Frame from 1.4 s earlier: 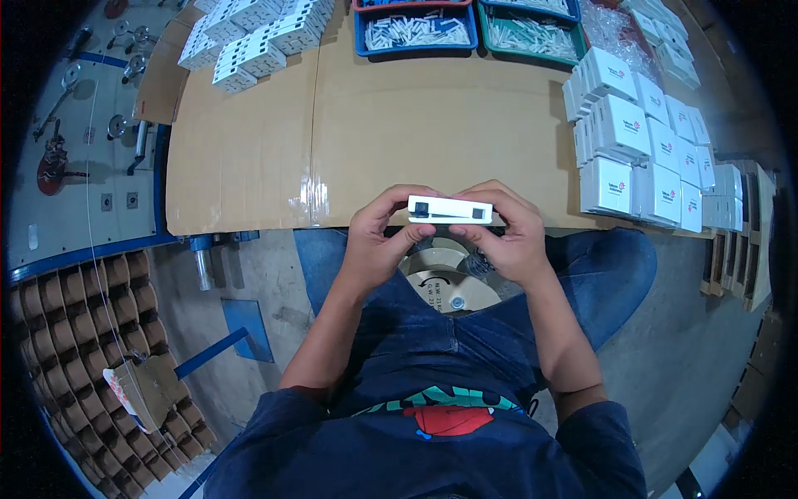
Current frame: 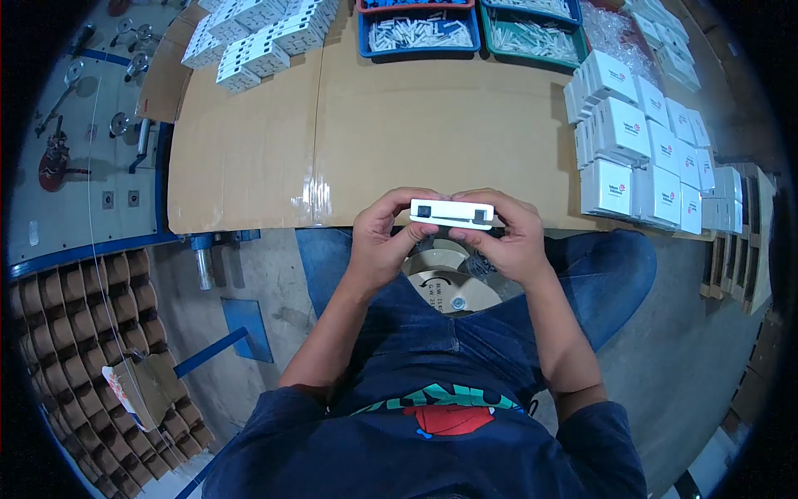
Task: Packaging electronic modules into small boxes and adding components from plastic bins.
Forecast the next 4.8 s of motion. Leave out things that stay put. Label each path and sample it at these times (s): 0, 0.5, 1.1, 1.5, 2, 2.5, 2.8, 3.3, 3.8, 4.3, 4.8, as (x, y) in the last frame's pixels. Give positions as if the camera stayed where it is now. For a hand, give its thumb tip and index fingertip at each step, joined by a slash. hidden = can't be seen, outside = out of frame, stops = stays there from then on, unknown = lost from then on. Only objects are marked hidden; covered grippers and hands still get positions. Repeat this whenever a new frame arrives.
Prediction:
white plastic module box with black ports: (451, 215) (451, 215) (438, 219) (438, 217) (438, 217) (444, 210) (438, 208) (447, 206) (440, 212) (442, 200) (431, 227)
left hand: (435, 227)/(433, 198) (435, 231)/(431, 200) (443, 238)/(433, 184) (432, 231)/(432, 205) (435, 230)/(438, 205) (441, 226)/(427, 185) (437, 227)/(426, 190) (437, 229)/(428, 195) (438, 229)/(421, 174) (431, 213)/(419, 174) (412, 199)/(460, 198)
right hand: (453, 234)/(455, 205) (455, 231)/(456, 205) (460, 231)/(455, 197) (457, 234)/(454, 201) (454, 232)/(454, 208) (458, 224)/(459, 201) (466, 224)/(467, 193) (464, 223)/(467, 192) (460, 232)/(457, 205) (462, 224)/(464, 197) (443, 236)/(466, 212)

